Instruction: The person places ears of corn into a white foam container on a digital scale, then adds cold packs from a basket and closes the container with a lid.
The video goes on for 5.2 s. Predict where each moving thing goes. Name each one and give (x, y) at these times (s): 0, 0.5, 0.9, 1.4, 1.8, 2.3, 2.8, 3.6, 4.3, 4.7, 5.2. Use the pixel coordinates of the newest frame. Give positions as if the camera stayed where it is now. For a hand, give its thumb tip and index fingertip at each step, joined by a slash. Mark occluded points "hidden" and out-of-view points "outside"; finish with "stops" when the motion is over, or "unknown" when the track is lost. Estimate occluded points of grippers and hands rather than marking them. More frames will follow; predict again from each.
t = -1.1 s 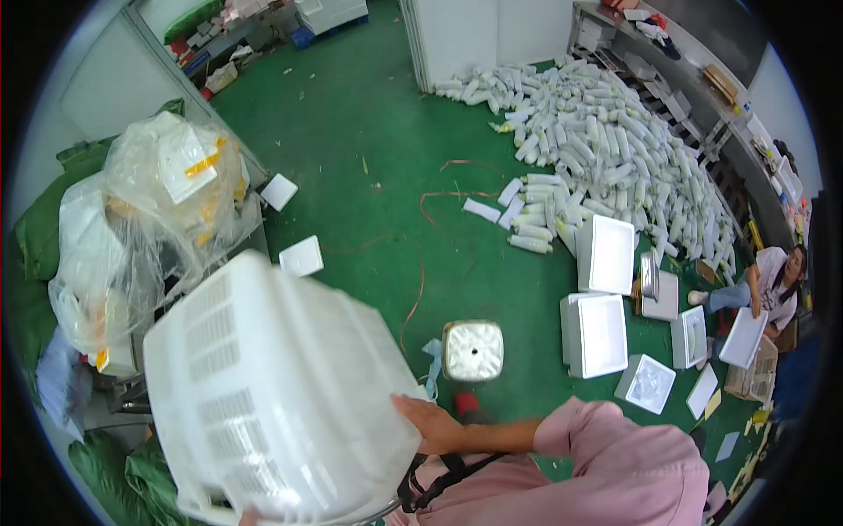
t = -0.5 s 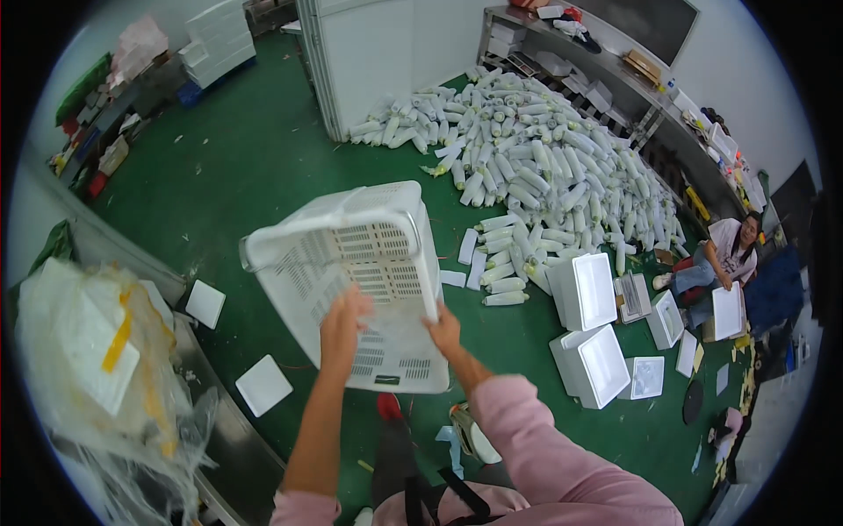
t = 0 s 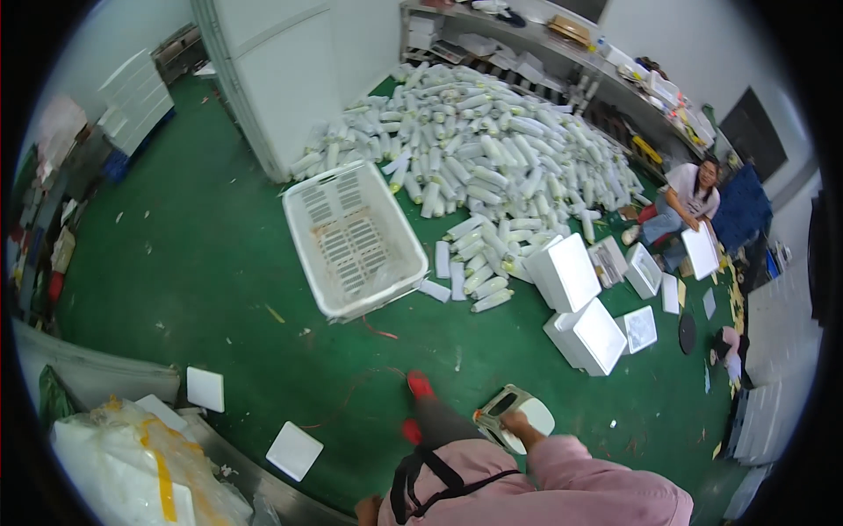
white plastic basket with metal handle: (353, 239) (353, 239) (353, 239) (353, 239) (353, 239) (353, 239) (379, 234) (384, 220) stops
clear plastic bag: (382, 281) (382, 281) (382, 281) (382, 281) (379, 281) (328, 420) hidden hidden hidden hidden hidden
bunch of corn ears in white foam netting: hidden hidden hidden hidden hidden (336, 169) (336, 169) (336, 169) (347, 169) (348, 158) (372, 204)
left hand: (373, 494)/(374, 498) (291, 405)/(296, 407) (233, 343)/(239, 346) (219, 264)/(221, 270) (240, 238)/(242, 244) (268, 203)/(268, 205) (337, 177)/(333, 183) (299, 175)/(298, 168) (332, 165)/(335, 164) (336, 152)/(341, 157) (354, 194)/(362, 198)
right hand: (500, 419)/(502, 423) (421, 350)/(423, 353) (335, 274)/(335, 281) (345, 279)/(366, 276) (396, 287)/(407, 285) (279, 421)/(286, 428) (315, 230)/(333, 229) (327, 158)/(337, 159) (356, 170)/(360, 177) (360, 159)/(355, 167) (376, 218)/(377, 232)

